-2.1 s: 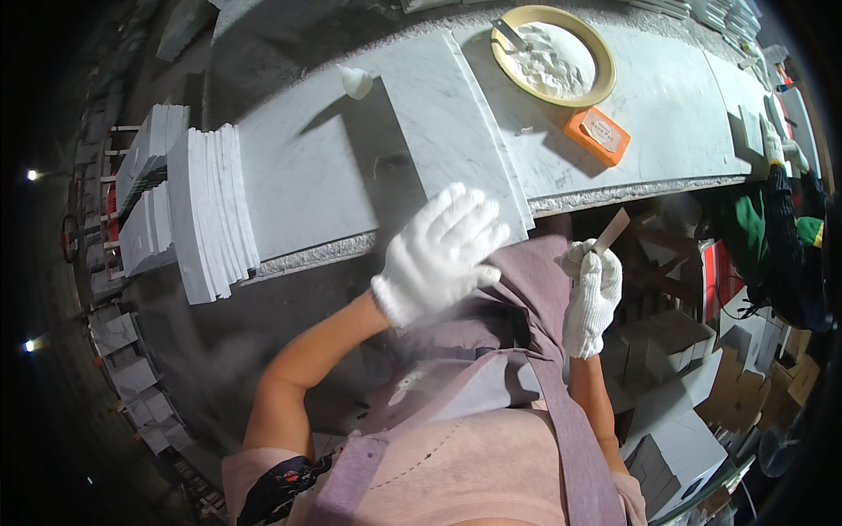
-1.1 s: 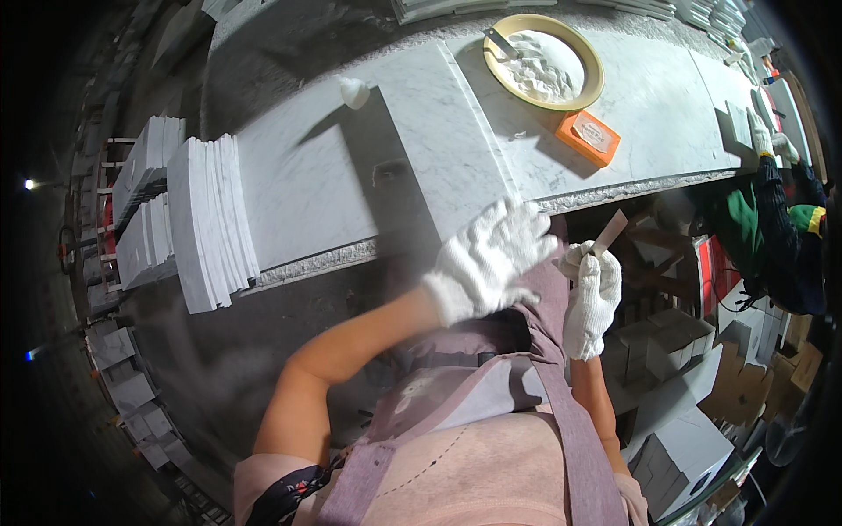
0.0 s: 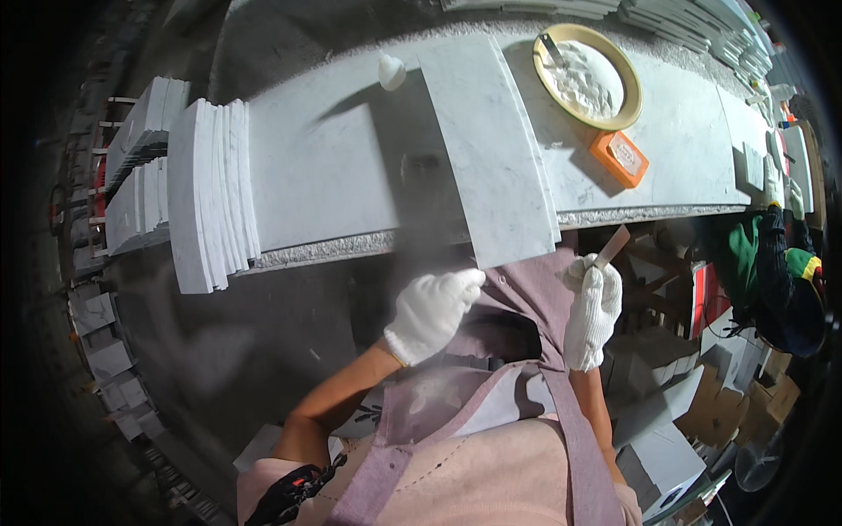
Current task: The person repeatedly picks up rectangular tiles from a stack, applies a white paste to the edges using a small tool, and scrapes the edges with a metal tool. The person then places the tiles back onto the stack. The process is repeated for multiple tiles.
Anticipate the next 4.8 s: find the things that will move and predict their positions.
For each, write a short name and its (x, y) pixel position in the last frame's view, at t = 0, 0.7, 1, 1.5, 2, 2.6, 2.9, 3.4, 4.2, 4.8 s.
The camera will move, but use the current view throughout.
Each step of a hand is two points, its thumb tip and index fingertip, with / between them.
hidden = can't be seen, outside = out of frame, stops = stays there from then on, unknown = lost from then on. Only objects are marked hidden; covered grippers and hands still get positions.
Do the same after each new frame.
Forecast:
rectangular white marble tile: (487, 145) (487, 145) (487, 145) (487, 145) (470, 145) (473, 168) (533, 197) (555, 230) (551, 240) (538, 210)
thin metal scraper blade: (612, 247) (617, 254) (607, 252) (551, 239) (502, 252) (564, 256) (604, 233) (624, 202) (620, 220) (597, 171)
left hand: (471, 294)/(477, 282) (446, 273)/(445, 240) (451, 268)/(451, 233) (470, 235)/(440, 209) (464, 199)/(414, 191) (435, 235)/(407, 213) (467, 275)/(451, 256) (471, 294)/(460, 271) (476, 296)/(470, 275) (474, 266)/(451, 250)
right hand: (594, 271)/(587, 262) (596, 279)/(588, 268) (588, 279)/(581, 267) (548, 270)/(544, 255) (512, 276)/(511, 258) (558, 278)/(553, 266) (591, 260)/(582, 234) (612, 229)/(599, 204) (608, 241)/(600, 224) (590, 198)/(581, 186)

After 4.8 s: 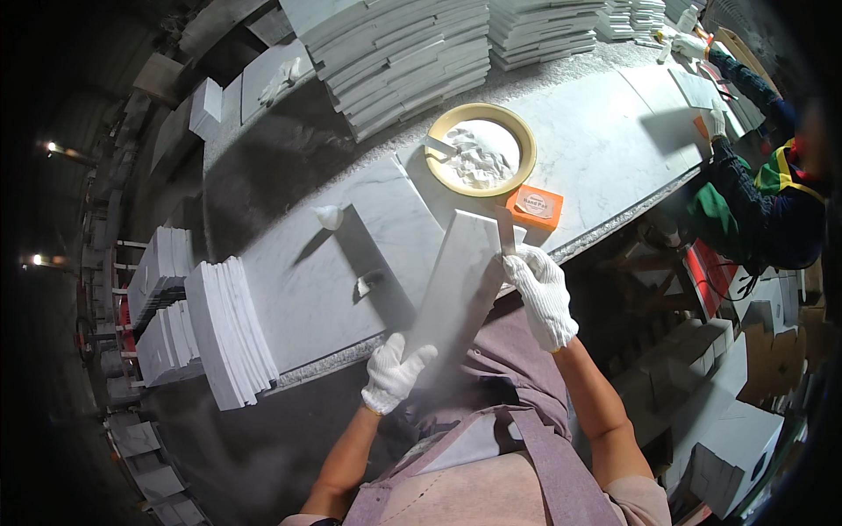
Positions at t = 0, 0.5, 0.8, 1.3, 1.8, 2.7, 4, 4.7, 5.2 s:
rectangular white marble tile: (457, 292) (456, 293) (462, 294) (455, 291) (455, 291) (453, 287) (476, 293) stops
thin metal scraper blade: (507, 234) (549, 219) (545, 195) (506, 174) (498, 176) (489, 201) (515, 205) (512, 204) (515, 187)
left hand: (435, 350)/(418, 341) (434, 347)/(410, 349) (434, 346)/(416, 337) (432, 343)/(410, 345) (433, 345)/(412, 342) (435, 348)/(417, 339) (450, 340)/(435, 334) stops
right hand: (505, 261)/(500, 252) (545, 245)/(537, 241) (553, 218)/(550, 212) (524, 181)/(522, 171) (513, 177)/(509, 173) (519, 209)/(514, 197) (542, 219)/(539, 200) (539, 221)/(536, 199) (546, 209)/(543, 187)

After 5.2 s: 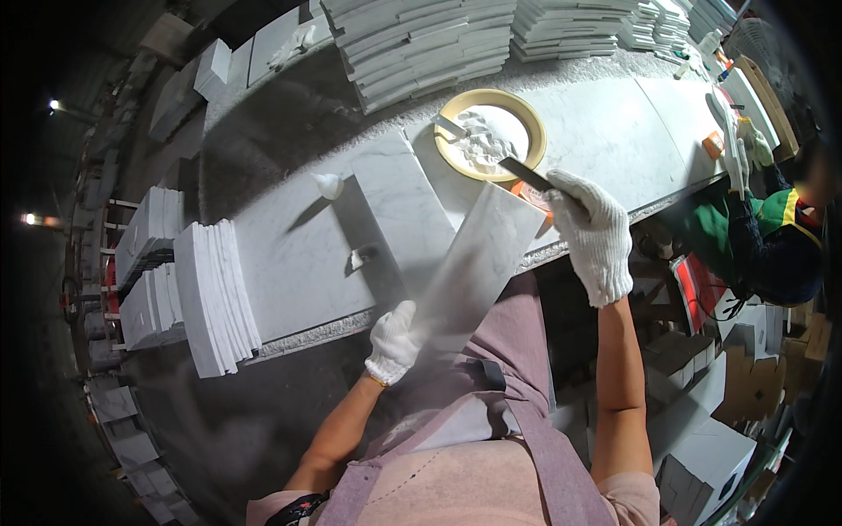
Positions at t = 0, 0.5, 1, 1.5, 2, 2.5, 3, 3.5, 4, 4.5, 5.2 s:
thin metal scraper blade: (526, 175) (529, 148) (530, 151) stops
small translucent glue bottle: (329, 185) (329, 185) (329, 185) (336, 183) (294, 171) (563, 213) (522, 198) (516, 195) (515, 193) (514, 191) (606, 186)
left hand: (442, 318)/(422, 315) (448, 319)/(421, 320) (451, 321)/(423, 324) (458, 324)/(435, 303) (448, 313)/(430, 307) (447, 316)/(422, 311) (446, 316)/(426, 309) (445, 318)/(425, 310) (444, 317)/(428, 307) (445, 316)/(426, 306) (443, 319)/(418, 315)
right hand: (553, 201)/(553, 179) (535, 147)/(538, 145) (417, 146)/(423, 99) (351, 192)/(339, 165) (309, 191)/(315, 148) (572, 229)/(578, 193) (532, 198)/(529, 176) (525, 197)/(526, 175) (522, 192)/(522, 174) (524, 191)/(522, 171) (595, 191)/(599, 178)

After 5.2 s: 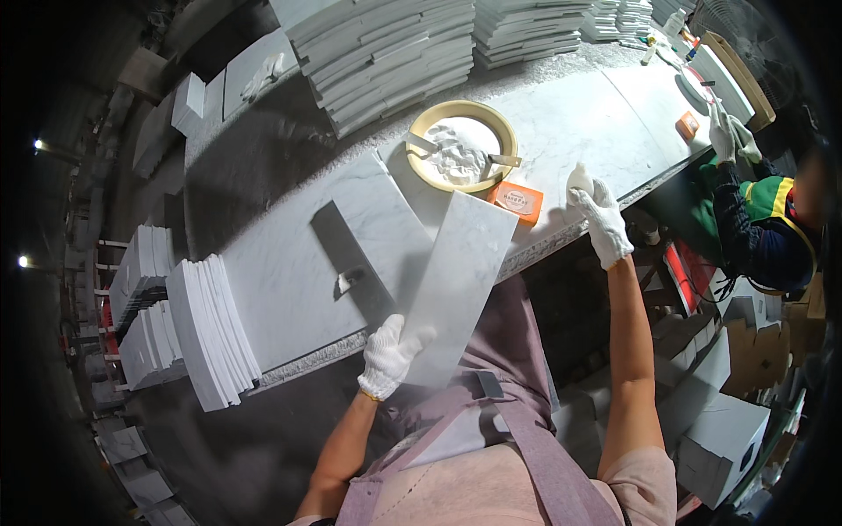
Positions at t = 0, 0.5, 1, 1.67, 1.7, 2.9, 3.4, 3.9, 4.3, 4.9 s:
thin metal scraper blade: (504, 160) (504, 160) (504, 160) (485, 167) (484, 169) (482, 172) (490, 204) (483, 205) stops
small translucent glue bottle: (579, 183) (559, 177) stops
right hand: (570, 189)/(574, 175) (553, 188)/(572, 160) (530, 189)/(552, 158) (509, 164)/(505, 159) (506, 167)/(502, 161) (507, 173)/(505, 168) (521, 206)/(517, 198) (514, 212)/(510, 197) stops

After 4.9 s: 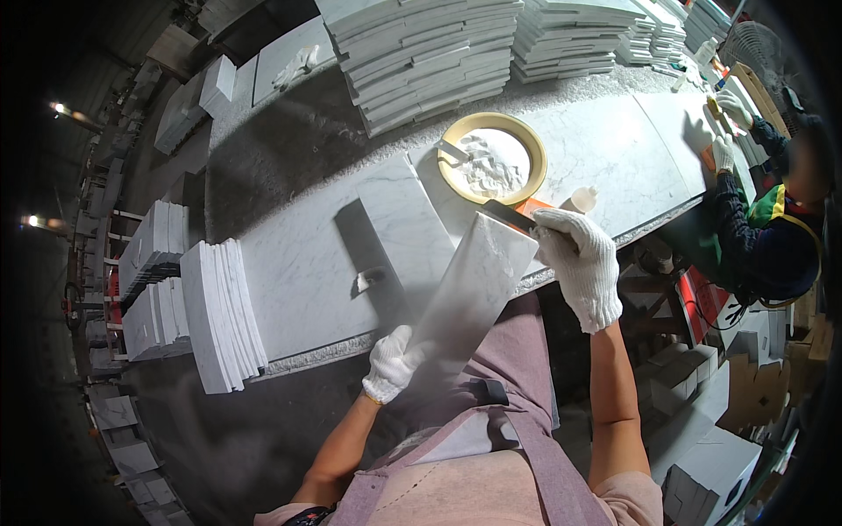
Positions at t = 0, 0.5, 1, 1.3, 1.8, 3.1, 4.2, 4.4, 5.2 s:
thin metal scraper blade: (510, 217) (520, 181) stops
small translucent glue bottle: (580, 201) (580, 201) (580, 201) (587, 200) (581, 223) (504, 227) (513, 222) (565, 217) (587, 196)
right hand: (545, 232)/(542, 217) (534, 183)/(532, 180) (573, 216)/(589, 198) (581, 209)/(599, 194) (579, 235)/(585, 204) (510, 230)/(503, 219) (527, 224)/(522, 200) (568, 220)/(562, 198) (574, 202)/(595, 179)

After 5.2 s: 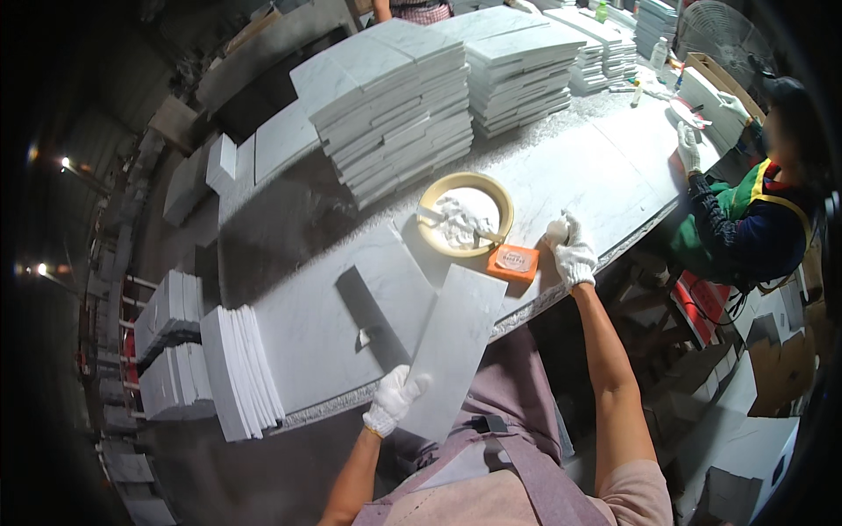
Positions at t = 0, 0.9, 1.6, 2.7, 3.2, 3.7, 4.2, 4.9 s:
rectangular white marble tile: (450, 354) (449, 355) (459, 329) (474, 290) (434, 297) (404, 315) (402, 319) (411, 303)
thin metal scraper blade: (489, 237) (489, 237) (489, 237) (489, 237) (489, 237) (489, 237) (486, 231) (475, 225)
left hand: (426, 380)/(421, 382) (423, 380)/(420, 385) (429, 339)/(438, 349) (464, 313)/(490, 312) (455, 334)/(482, 360) (408, 329)/(419, 371) (410, 334)/(415, 369) (429, 322)/(435, 344)
right hand: (551, 239)/(566, 213) (499, 369)/(503, 349) (476, 312)/(474, 297) (467, 254)/(477, 244) (417, 321)/(431, 294) (504, 272)/(515, 253) (496, 235)/(497, 229) (488, 228)/(486, 226)

